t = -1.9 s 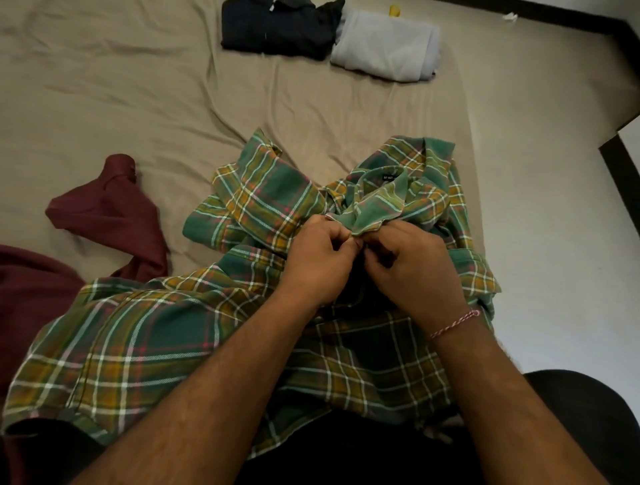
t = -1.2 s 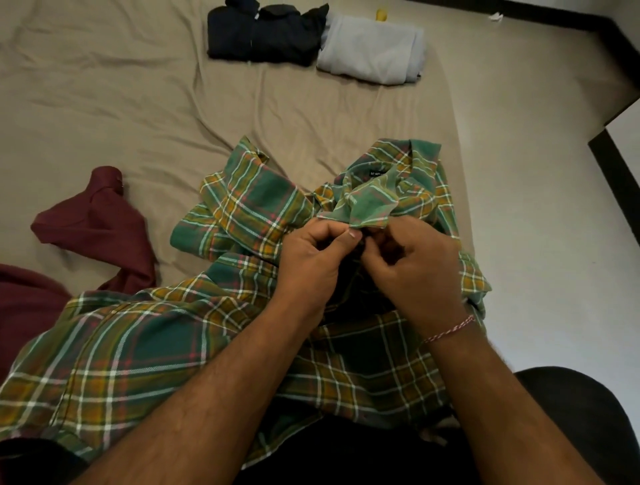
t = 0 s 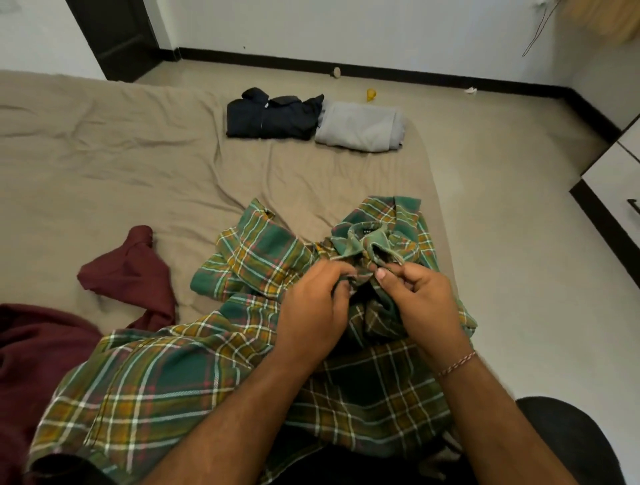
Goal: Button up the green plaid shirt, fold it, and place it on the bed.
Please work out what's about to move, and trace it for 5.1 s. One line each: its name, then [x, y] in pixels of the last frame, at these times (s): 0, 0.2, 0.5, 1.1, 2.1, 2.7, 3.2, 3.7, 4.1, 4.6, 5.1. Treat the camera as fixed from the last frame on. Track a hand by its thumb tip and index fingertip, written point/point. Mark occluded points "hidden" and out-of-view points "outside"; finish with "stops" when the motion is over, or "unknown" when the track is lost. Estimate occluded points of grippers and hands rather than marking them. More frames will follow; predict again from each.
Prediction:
green plaid shirt: [268, 325] [311, 333] [372, 257] [306, 365] [275, 338] [277, 335] [281, 334] [281, 334] [282, 336] [272, 338] [335, 340]
left hand: [345, 283]/[354, 268] [318, 251]/[327, 236] [349, 73]/[357, 53] [330, 322]/[329, 328] [365, 326]/[367, 328] [371, 329]/[370, 334] [364, 326]/[368, 336] [361, 325]/[367, 336] [362, 326]/[371, 331] [337, 319]/[356, 299] [315, 211]/[313, 210]
right hand: [379, 272]/[374, 276] [402, 262]/[407, 294] [500, 66]/[488, 105] [404, 320]/[409, 329] [400, 329]/[393, 324] [383, 339]/[389, 331] [380, 335]/[381, 327] [373, 337]/[375, 332] [378, 329]/[381, 324] [378, 341]/[381, 323] [416, 232]/[420, 240]

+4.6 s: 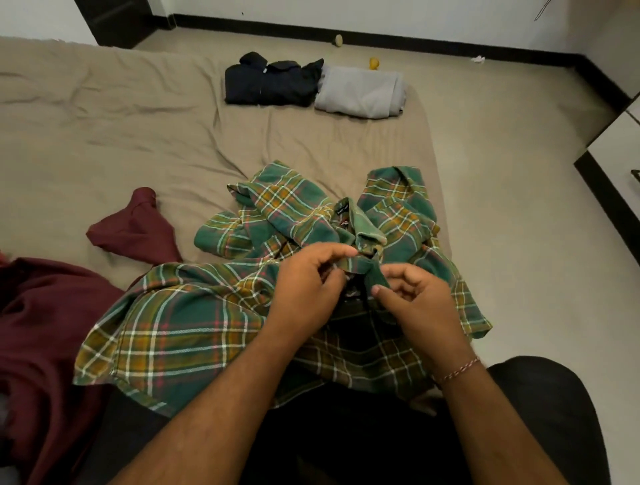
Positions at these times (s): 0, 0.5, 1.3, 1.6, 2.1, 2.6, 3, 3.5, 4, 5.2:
green plaid shirt: [272, 285] [331, 286] [273, 277] [279, 275] [279, 278] [276, 279] stops
left hand: [333, 267]/[351, 248] [312, 164]/[310, 164] [354, 281]/[355, 281] [364, 277]/[365, 268] [367, 275]/[365, 275] [364, 273]/[363, 276] [360, 269]/[358, 275] [356, 267]/[354, 274] [352, 269]/[356, 276] [352, 271]/[355, 282]
right hand: [372, 288]/[374, 272] [410, 185]/[413, 192] [387, 286]/[390, 262] [377, 279]/[389, 250] [372, 278]/[385, 256] [370, 275]/[387, 257] [374, 273]/[387, 252] [378, 271]/[391, 247] [366, 275]/[375, 237] [359, 279]/[361, 246]

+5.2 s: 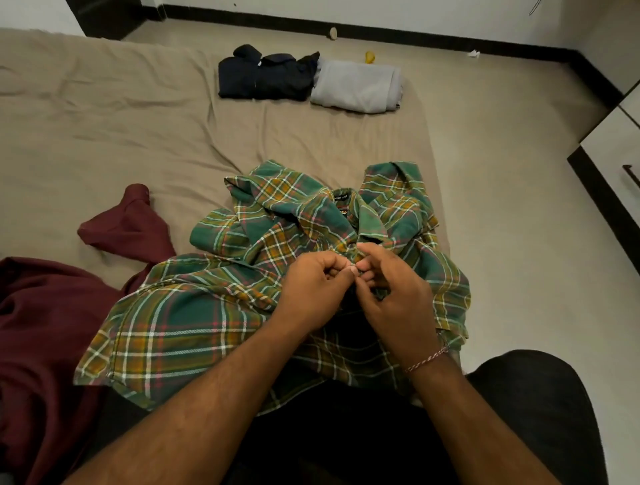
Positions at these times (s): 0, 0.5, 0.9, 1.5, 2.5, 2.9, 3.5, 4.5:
green plaid shirt: [272, 278] [271, 278] [273, 279] [273, 280] [313, 293] [343, 206] [265, 270] [290, 272]
left hand: [351, 268]/[354, 279] [349, 261]/[352, 273] [348, 262]/[353, 272] [348, 261]/[347, 267] [284, 213]/[296, 205] outside [334, 258]/[343, 254] [365, 268]/[377, 254]
right hand: [358, 276]/[360, 242] [357, 269]/[359, 252] [358, 270]/[358, 256] [361, 275]/[357, 251] [385, 261]/[382, 264] outside [378, 282]/[380, 285] [374, 273]/[375, 271]

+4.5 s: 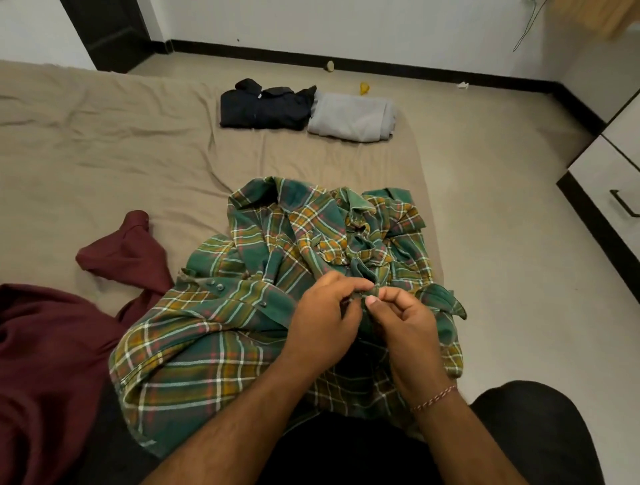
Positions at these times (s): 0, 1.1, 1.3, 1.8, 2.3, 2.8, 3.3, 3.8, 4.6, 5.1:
green plaid shirt: [285, 300] [277, 300] [275, 300] [276, 299] [276, 299] [275, 297] [279, 299] [275, 299] [280, 299] [305, 348]
left hand: [358, 295]/[370, 282] [354, 290]/[353, 283] [354, 287]/[351, 282] [351, 289]/[352, 285] [351, 287]/[352, 285] [347, 288]/[350, 291] [356, 292]/[362, 300] [348, 288]/[351, 295] [346, 277]/[349, 292] [327, 303]/[334, 296]
right hand: [368, 300]/[369, 299] [366, 298]/[370, 286] [368, 296]/[372, 285] [363, 298]/[368, 285] [364, 295]/[366, 281] [359, 294]/[360, 285] [355, 300]/[355, 297] [358, 294]/[359, 299] [355, 286]/[356, 288] [363, 306]/[357, 303]

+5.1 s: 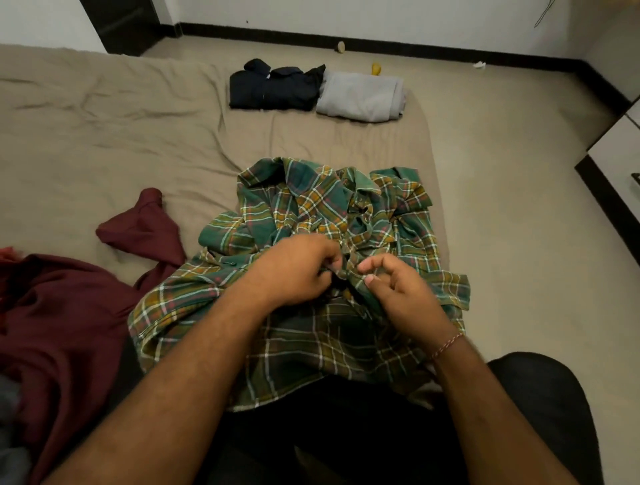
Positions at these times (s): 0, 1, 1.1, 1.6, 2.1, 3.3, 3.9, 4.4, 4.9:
green plaid shirt: [310, 315] [268, 271] [268, 271] [281, 265] [282, 265] [283, 270] [284, 268] [279, 270] [273, 268]
left hand: [332, 274]/[338, 266] [356, 239]/[360, 234] [359, 242]/[363, 238] [373, 256]/[374, 253] [370, 258]/[372, 255] [366, 266]/[362, 263] [363, 262]/[364, 248] [361, 261]/[365, 253] [358, 260]/[363, 252]
right hand: [367, 277]/[361, 274] [389, 261]/[386, 270] [393, 257]/[390, 267] [401, 258]/[390, 253] [385, 255]/[385, 248] [376, 267]/[378, 257] [379, 260]/[382, 249] [375, 259]/[373, 252] [370, 261]/[366, 256]

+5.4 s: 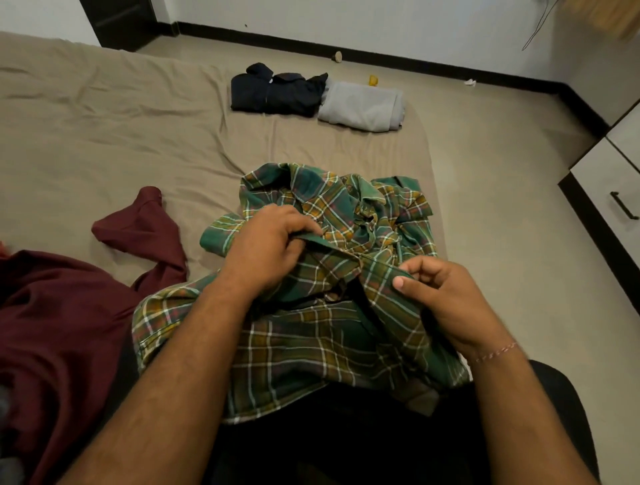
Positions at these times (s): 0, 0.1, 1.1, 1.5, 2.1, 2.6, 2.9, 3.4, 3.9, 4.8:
green plaid shirt: [320, 290] [322, 291] [383, 285] [383, 289] [353, 305] [365, 303] [334, 286] [338, 286] [339, 286] [384, 306]
left hand: [299, 239]/[320, 233] [311, 247]/[326, 236] [373, 236]/[370, 238] [372, 239]/[372, 244] [374, 264]/[376, 243] [357, 256]/[354, 251] [350, 250]/[341, 244] [314, 196]/[313, 196] [304, 177]/[303, 176] [376, 230]/[375, 224]
right hand: [393, 282]/[394, 281] [408, 281]/[406, 278] [402, 255]/[395, 241] [394, 250]/[390, 243] [391, 259]/[397, 248] [379, 261]/[383, 261] [421, 248]/[426, 245] [411, 257]/[421, 245] [452, 254]/[429, 237] [425, 252]/[414, 229]

